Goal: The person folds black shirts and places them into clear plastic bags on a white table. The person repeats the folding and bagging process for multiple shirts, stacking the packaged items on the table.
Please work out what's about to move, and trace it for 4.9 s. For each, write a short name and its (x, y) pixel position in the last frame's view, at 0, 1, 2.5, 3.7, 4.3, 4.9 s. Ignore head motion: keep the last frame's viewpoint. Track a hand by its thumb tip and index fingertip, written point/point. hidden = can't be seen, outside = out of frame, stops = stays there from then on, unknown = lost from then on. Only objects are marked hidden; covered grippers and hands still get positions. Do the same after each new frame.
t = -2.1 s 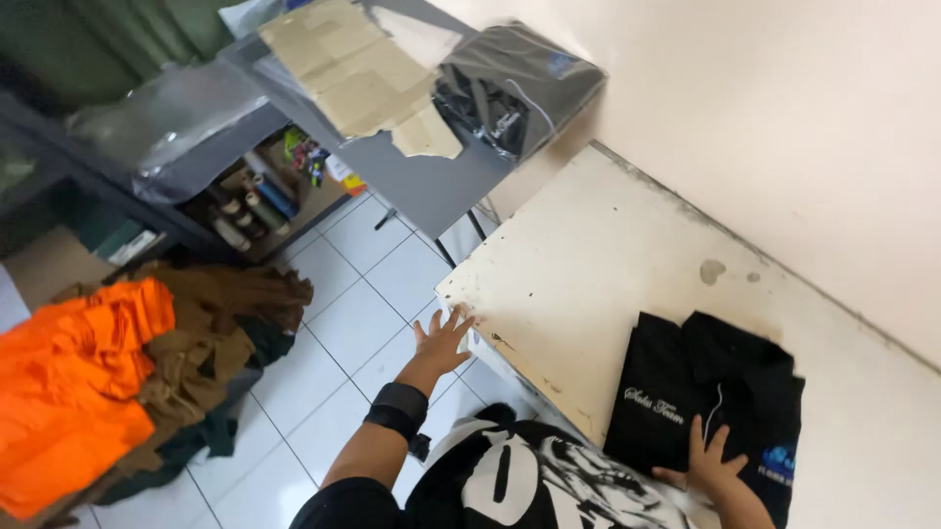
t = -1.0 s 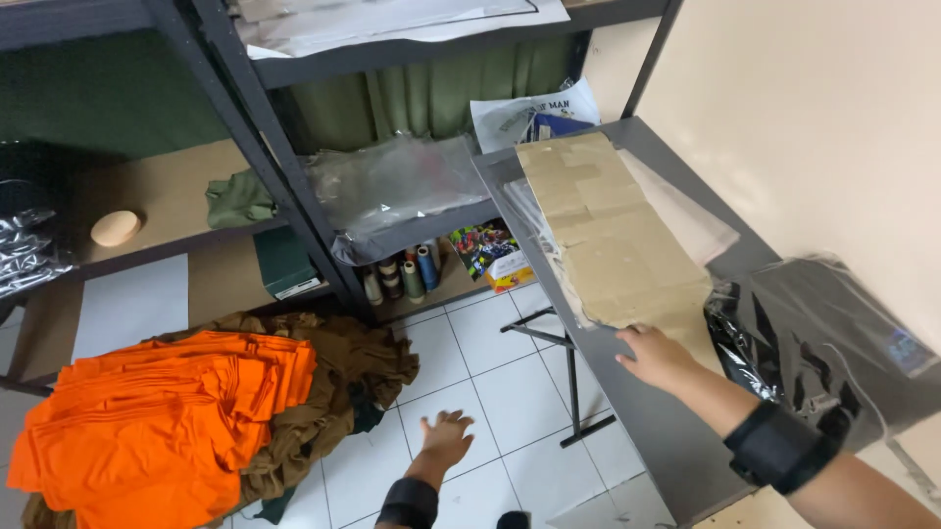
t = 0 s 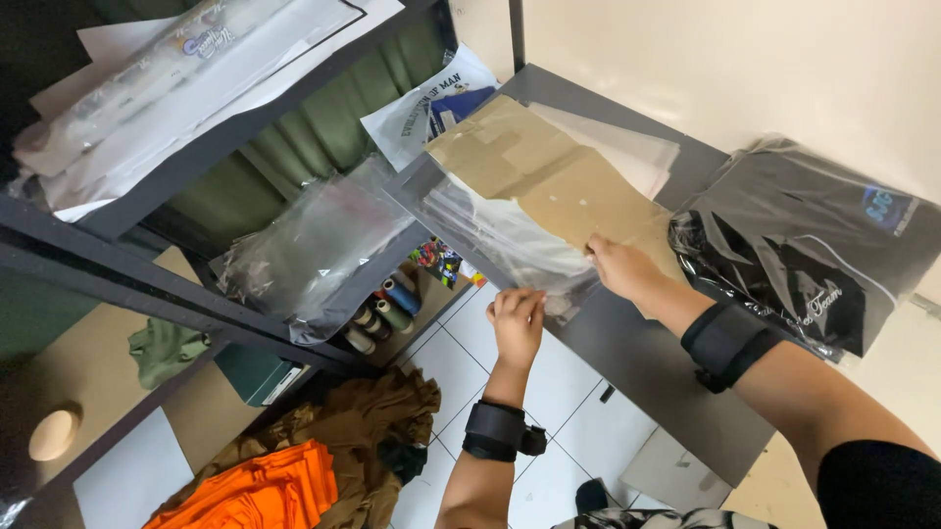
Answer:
clear plastic bag: (507, 242) (529, 238) (531, 240) (919, 435) (832, 497) (873, 528)
brown cardboard folding template: (559, 188) (583, 178) (591, 175) stops
left hand: (545, 302)/(545, 295) (602, 268)/(597, 253) (466, 178)/(471, 176) (752, 479)/(769, 491) (714, 516)/(713, 509) outside
right hand: (594, 256)/(594, 247) (621, 242)/(624, 236) (592, 242)/(595, 239) outside outside outside

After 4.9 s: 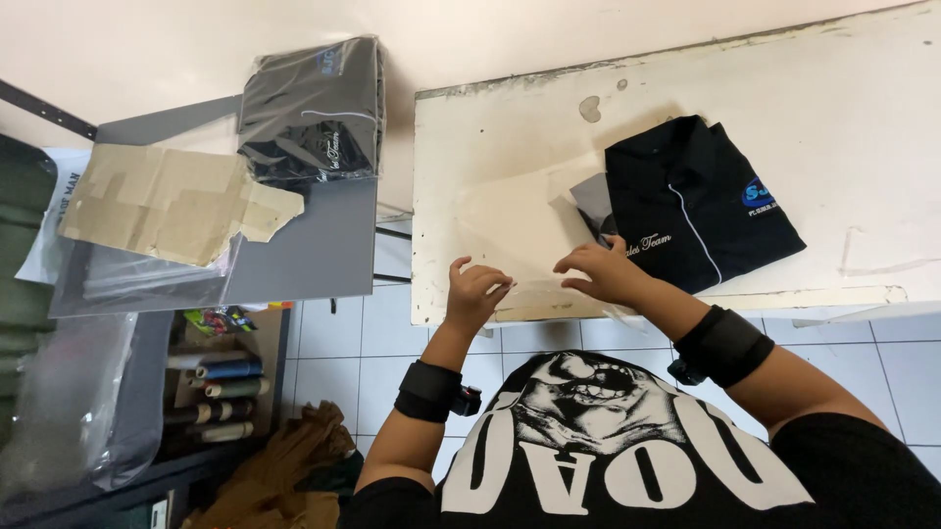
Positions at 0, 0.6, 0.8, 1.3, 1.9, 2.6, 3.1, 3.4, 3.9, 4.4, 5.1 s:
clear plastic bag: (532, 242) (538, 236) (536, 237) (533, 251) (552, 265) (541, 243) (532, 209) (537, 228) (522, 235) (517, 220) (492, 211)
left hand: (510, 283)/(506, 281) (538, 272)/(529, 271) (522, 251)/(516, 250) (555, 277)/(545, 277) (535, 315)/(523, 270) (482, 262)/(455, 232) (529, 257)/(512, 209) (496, 260)/(472, 228) (446, 256)/(435, 229) (521, 283)/(503, 238) (544, 310)/(523, 253)
right hand: (566, 287)/(560, 274) (562, 265)/(548, 252) (551, 297)/(540, 300) (564, 277)/(546, 267) (577, 303)/(546, 260) (586, 313)/(570, 291) (536, 295)/(535, 233) (542, 281)/(536, 233) (537, 272)/(536, 226) (517, 262)/(545, 202) (536, 247)/(525, 220)

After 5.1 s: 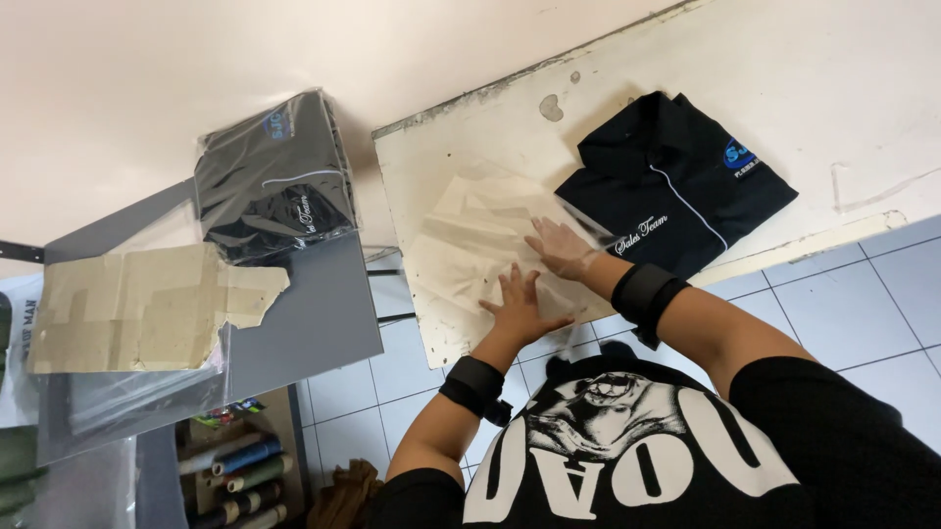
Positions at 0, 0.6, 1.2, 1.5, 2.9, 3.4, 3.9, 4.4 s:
folded black collared shirt: (673, 188) (673, 188) (676, 194) (680, 211) (673, 246) (640, 239) (651, 242) (658, 240)
clear plastic bag: (500, 242) (503, 244) (486, 222) (485, 222) (487, 240) stops
left hand: (572, 323)/(534, 270) (564, 336)/(577, 303) (493, 291)/(525, 263) (512, 310)/(551, 284) (575, 273)/(562, 270) (559, 214)/(540, 211) (559, 200)/(572, 202) (577, 187)/(588, 202)
right hand: (543, 259)/(525, 235) (536, 294)/(530, 252) (620, 305)/(621, 252) (666, 336)/(673, 284) (723, 188)/(732, 185) (723, 231)/(710, 231) (722, 193)/(707, 190) (720, 196)/(707, 195)

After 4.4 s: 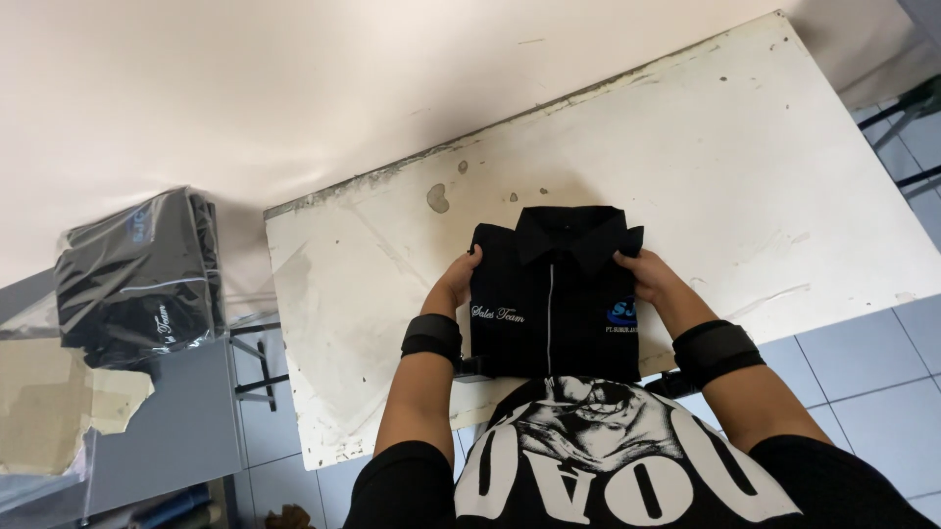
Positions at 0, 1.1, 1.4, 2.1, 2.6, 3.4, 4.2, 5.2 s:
folded black collared shirt: (554, 298) (528, 292) (531, 298) (546, 301) (552, 299) (542, 289) (541, 299) (535, 304)
left hand: (482, 242)/(497, 254) (465, 275)/(455, 276) (462, 287)/(451, 284) (468, 339)/(456, 338) (475, 339)/(463, 335) (464, 327)/(450, 322) (515, 352)/(510, 329) (632, 380)/(646, 381)
right hand: (615, 252)/(606, 249) (598, 323)/(587, 320) (596, 334)/(607, 324) (609, 368)/(613, 343) (619, 351)/(616, 338) (601, 354)/(606, 329) (620, 267)/(617, 282) (576, 240)/(580, 230)

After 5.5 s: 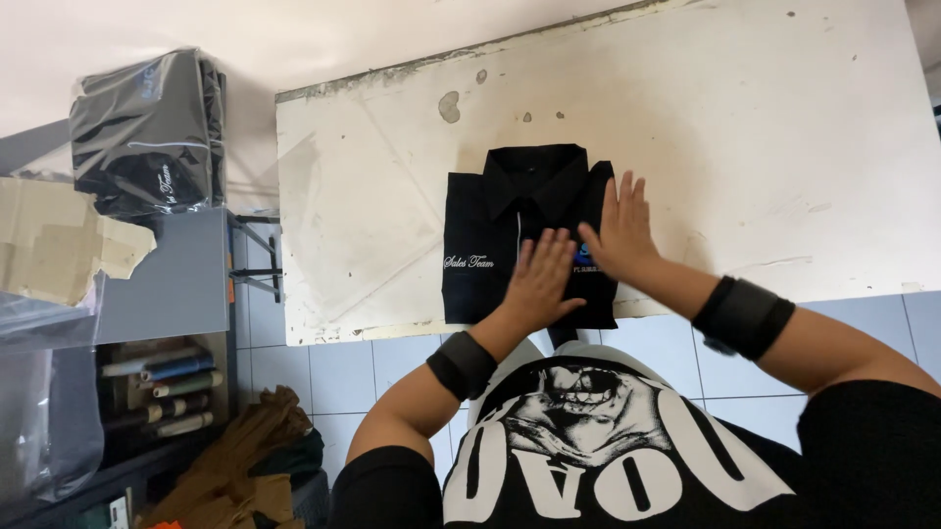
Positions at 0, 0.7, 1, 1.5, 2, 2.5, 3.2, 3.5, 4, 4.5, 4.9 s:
folded black collared shirt: (529, 240) (539, 244) (549, 259) (547, 257) (540, 273) (529, 203) (560, 246) (629, 285) (609, 335) (618, 320) (600, 304)
clear plastic bag: (360, 220) (360, 220) (360, 220) (360, 220) (360, 220) (360, 220) (360, 220) (365, 224) (423, 213) stops
left hand: (582, 300)/(571, 242) (474, 241)/(444, 218) (481, 229)/(480, 235) (483, 223)/(472, 214) (473, 213)/(500, 231) (489, 240)/(476, 193) (402, 304)/(402, 286) (382, 316)/(377, 305) (400, 312)/(398, 302) (391, 286)/(387, 284) (406, 296)/(397, 290)
right hand: (581, 230)/(613, 181) (600, 235)/(636, 221) (604, 241)/(622, 236) (609, 238)/(610, 234) (611, 234)/(590, 241) (535, 230)/(527, 194) (602, 204)/(555, 186) (705, 261)/(663, 200) (664, 324)/(648, 278) (659, 305)/(652, 268) (633, 287)/(630, 233)

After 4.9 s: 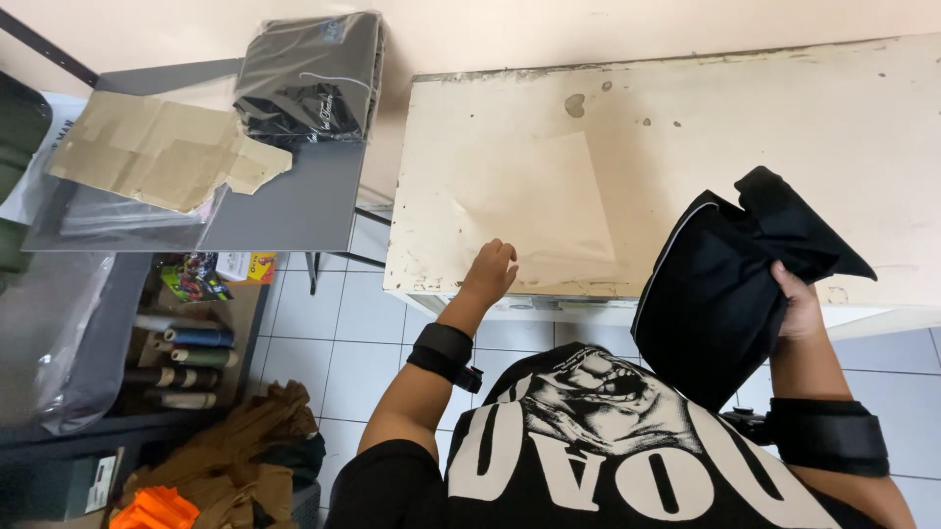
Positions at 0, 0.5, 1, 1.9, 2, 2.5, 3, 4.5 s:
folded black collared shirt: (728, 287) (657, 259) (612, 279) (602, 269) (603, 267) (625, 250) (629, 259) (536, 273)
clear plastic bag: (532, 206) (531, 203) (543, 190) (608, 153) (608, 149) (646, 142) (690, 118) (541, 189)
left hand: (516, 267)/(512, 258) (529, 239)/(517, 238) (565, 209)/(561, 208) (606, 242)/(610, 219) (598, 226)/(589, 186) (634, 238)/(644, 228) (630, 201)/(631, 180) (505, 240)/(547, 241)
right hand: (776, 264)/(764, 226) (671, 252)/(669, 231) (615, 276)/(613, 260) (621, 224)/(610, 215) (621, 222)/(611, 214) (658, 199)/(634, 207) (680, 209)/(657, 207) (562, 232)/(574, 220)

